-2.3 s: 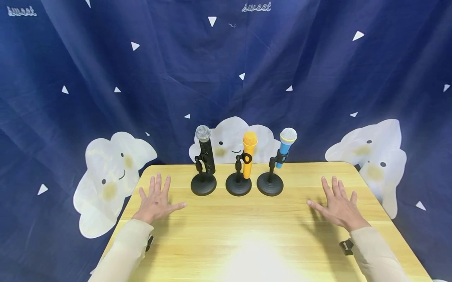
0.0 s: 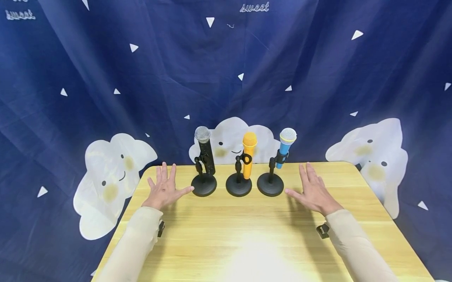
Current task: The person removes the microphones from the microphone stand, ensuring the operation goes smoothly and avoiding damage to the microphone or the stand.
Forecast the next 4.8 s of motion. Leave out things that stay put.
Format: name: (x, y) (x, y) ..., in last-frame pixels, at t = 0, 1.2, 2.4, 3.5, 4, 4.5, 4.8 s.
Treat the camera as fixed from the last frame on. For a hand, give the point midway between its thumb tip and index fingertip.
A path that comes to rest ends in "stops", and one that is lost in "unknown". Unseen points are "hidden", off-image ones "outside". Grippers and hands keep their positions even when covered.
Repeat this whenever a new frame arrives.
right hand: (294, 177) (280, 177) (262, 177) (245, 175) (236, 173) (233, 170) (231, 167)

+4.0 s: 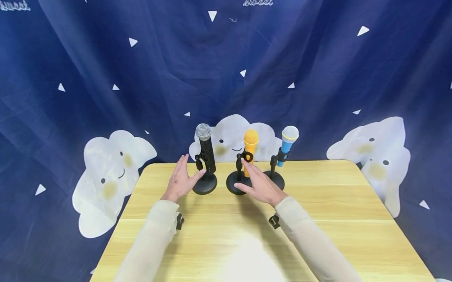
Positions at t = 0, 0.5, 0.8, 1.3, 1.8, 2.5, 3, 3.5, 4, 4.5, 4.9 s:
left hand: (194, 162) (194, 160) (193, 160) (192, 158) (194, 156) (195, 153) stops
right hand: (237, 171) (234, 168) (233, 165) (228, 163) (224, 156) (220, 147) (215, 145) (211, 143) (207, 142) (205, 142) (203, 142)

